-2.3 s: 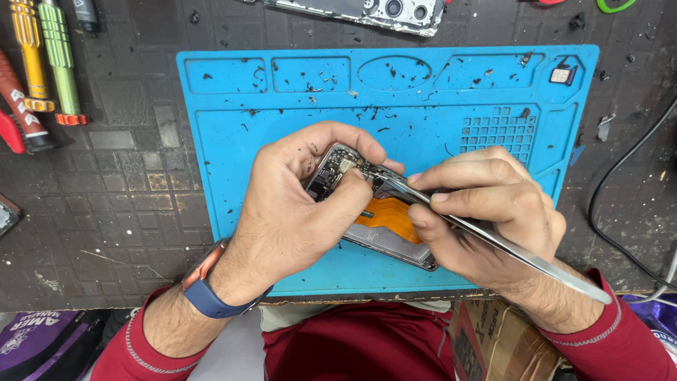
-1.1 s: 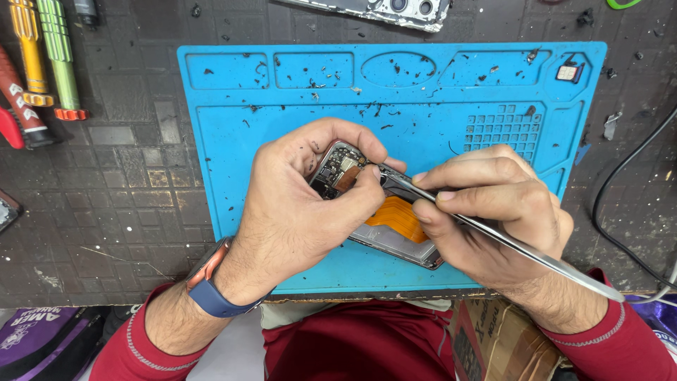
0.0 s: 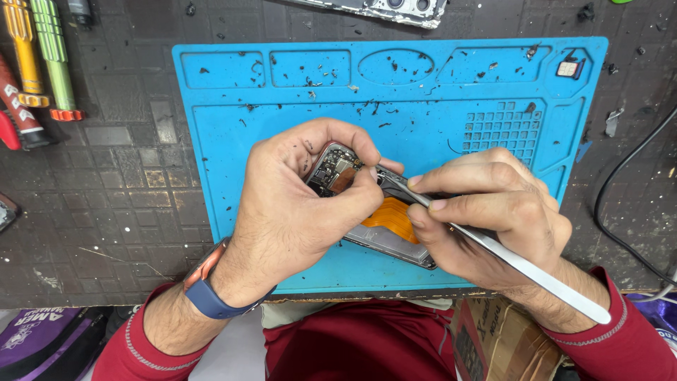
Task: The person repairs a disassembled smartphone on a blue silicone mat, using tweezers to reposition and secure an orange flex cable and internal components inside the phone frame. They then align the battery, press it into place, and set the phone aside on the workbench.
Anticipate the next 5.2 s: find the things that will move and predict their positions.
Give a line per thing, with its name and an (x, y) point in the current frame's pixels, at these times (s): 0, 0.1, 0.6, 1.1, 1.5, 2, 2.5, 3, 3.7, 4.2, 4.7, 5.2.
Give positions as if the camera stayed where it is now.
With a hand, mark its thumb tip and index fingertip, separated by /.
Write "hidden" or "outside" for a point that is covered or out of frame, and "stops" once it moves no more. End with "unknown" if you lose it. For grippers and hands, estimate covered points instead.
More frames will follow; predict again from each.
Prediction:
opened smartphone with orange flex cable: (381, 207) (381, 208) (379, 207) (379, 209) (380, 209) (379, 210) (380, 209) (379, 207) (383, 194) (383, 194) (387, 201) (387, 202)
metal tweezers: (488, 242) (487, 243) (491, 245) (494, 244) (495, 245) (491, 241) (491, 242) (500, 242) (525, 213) (518, 215) (515, 221) (483, 246)
left hand: (375, 173)/(375, 165) (375, 172)/(375, 164) (370, 171)/(376, 165) (370, 175)/(375, 165) (372, 175)/(375, 165) (371, 174)/(377, 165) (373, 175)/(376, 163) (370, 173)/(374, 163) (366, 157)/(368, 146) (372, 155)/(370, 146) (380, 162)/(366, 154) (383, 160)/(369, 148)
right hand: (405, 201)/(449, 200) (404, 201)/(448, 201) (407, 207)/(451, 201) (408, 204)/(453, 200) (411, 211)/(454, 201) (406, 210)/(452, 202) (405, 209)/(451, 201) (419, 210)/(464, 202) (442, 195)/(496, 176) (438, 197)/(491, 179) (427, 197)/(474, 183) (407, 198)/(450, 199)

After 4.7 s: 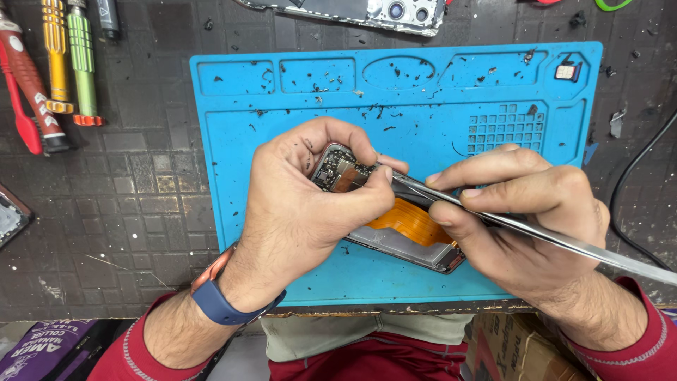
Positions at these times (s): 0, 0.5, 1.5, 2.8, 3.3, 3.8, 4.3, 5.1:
opened smartphone with orange flex cable: (394, 212) (394, 213) (397, 203) (397, 198) (409, 198) (414, 195) (413, 203) (421, 210)
metal tweezers: (527, 229) (495, 254) (532, 253) (534, 251) (546, 210) (613, 258) (460, 220) (468, 220)
left hand: (386, 173)/(372, 165) (389, 171)/(375, 160) (388, 162)/(377, 142) (388, 156)/(375, 139) (388, 143)/(399, 136) (377, 140)/(401, 129) (394, 151)/(414, 151) (414, 192)/(409, 191)
right hand: (435, 208)/(481, 191) (414, 209)/(458, 206) (452, 217)/(488, 217) (456, 216)/(491, 213) (490, 199)/(533, 188) (479, 228)/(505, 218) (420, 202)/(433, 192) (426, 189)/(446, 179)

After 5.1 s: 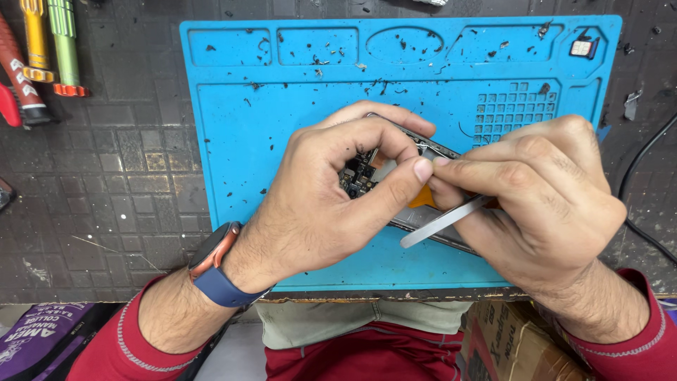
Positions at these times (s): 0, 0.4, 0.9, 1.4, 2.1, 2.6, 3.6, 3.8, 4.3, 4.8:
opened smartphone with orange flex cable: (423, 195) (424, 193) (430, 190) (431, 197) (433, 197) (433, 195) (428, 180) stops
metal tweezers: (471, 206) (476, 204) (490, 202) (477, 198) (462, 196) (456, 198) (604, 203) (599, 192) (596, 197) (581, 220)
left hand: (417, 176)/(411, 174) (418, 171)/(417, 173) (398, 140)/(417, 130) (392, 156)/(422, 133) (384, 148)/(431, 138) (404, 147)/(430, 146) (376, 121)/(394, 117) (376, 120)/(394, 116) (377, 119)/(397, 117) (386, 125)/(400, 120)
right hand: (428, 174)/(450, 163) (435, 174)/(458, 163) (445, 164)/(472, 159) (443, 161)/(458, 152) (462, 161)/(440, 153) (462, 162)/(438, 148) (550, 195)/(544, 171) (538, 198)/(535, 172) (526, 198)/(530, 183) (502, 203)/(516, 190)

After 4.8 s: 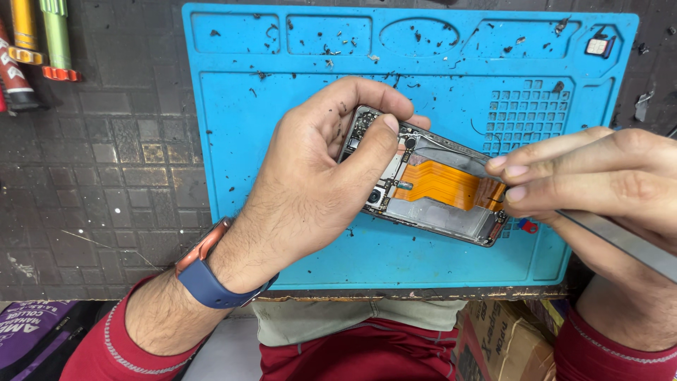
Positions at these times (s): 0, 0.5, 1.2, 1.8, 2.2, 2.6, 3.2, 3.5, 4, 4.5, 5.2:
metal tweezers: (587, 220) (576, 217) (558, 227) (567, 167) (500, 96) (557, 202) (531, 186) (508, 199) (491, 195) (495, 193) (498, 191)
left hand: (392, 120)/(406, 116) (388, 122)/(409, 120) (407, 132)/(410, 122) (404, 118)/(411, 116) (398, 116)/(408, 115) (400, 115)/(415, 117) (383, 120)/(402, 124) (379, 117)/(397, 128) (375, 118)/(394, 128) (366, 106)/(391, 133) (377, 131)/(395, 133)
right hand: (506, 202)/(523, 189) (492, 188)/(510, 185) (475, 178)/(492, 182) (543, 146)/(555, 157) (470, 119)/(488, 97) (504, 147)/(501, 130) (483, 166)/(513, 147) (448, 175)/(483, 166) (433, 178)/(465, 164) (438, 176)/(467, 162) (439, 172)/(470, 160)

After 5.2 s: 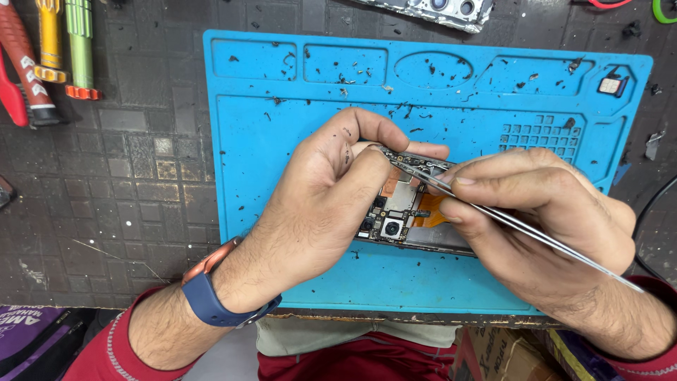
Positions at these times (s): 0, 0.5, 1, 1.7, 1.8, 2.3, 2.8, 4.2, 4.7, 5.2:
metal tweezers: (505, 218) (502, 219) (499, 219) (500, 221) (500, 221) (509, 226) (555, 224) (534, 229) stops
left hand: (386, 152)/(404, 153) (391, 159)/(400, 151) (387, 152)/(402, 148) (387, 160)/(400, 156) (388, 161)/(399, 155) (389, 159)/(397, 155) (387, 154)/(396, 151) (396, 158)/(393, 148) (405, 160)/(387, 147) (400, 168)/(379, 143)
right hand: (446, 194)/(477, 185) (442, 193)/(476, 185) (439, 194)/(472, 186) (438, 195)/(472, 186) (437, 195)/(471, 187) (442, 196)/(481, 191) (485, 191)/(529, 165) (455, 193)/(488, 187) (454, 194)/(486, 185) (460, 200)/(497, 187)

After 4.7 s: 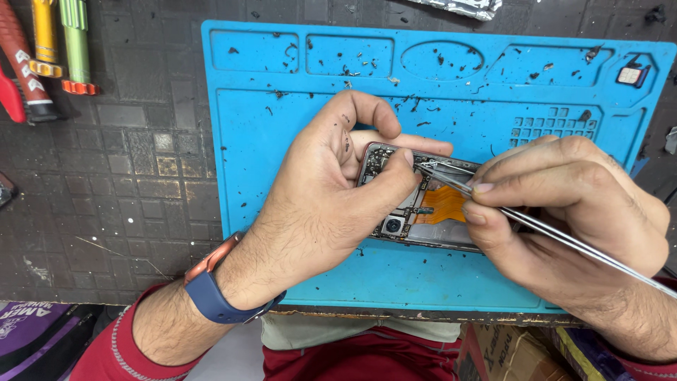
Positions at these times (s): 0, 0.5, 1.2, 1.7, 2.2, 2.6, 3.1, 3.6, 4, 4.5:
metal tweezers: (542, 226) (547, 224) (550, 222) (551, 222) (571, 214) (554, 235) (554, 231) (553, 231) (553, 234) (614, 176)
left hand: (411, 155)/(392, 141) (406, 163)/(384, 138) (402, 156)/(379, 138) (404, 160)/(378, 138) (409, 166)/(373, 141) (413, 170)/(373, 143) stops
right hand: (461, 190)/(494, 181) (468, 196)/(506, 182) (479, 197)/(517, 182) (483, 199)/(524, 183) (505, 200)/(558, 177) (480, 214)/(532, 193) (475, 213)/(523, 194) (480, 209)/(533, 195) (485, 213)/(525, 199) (583, 199)/(612, 164)

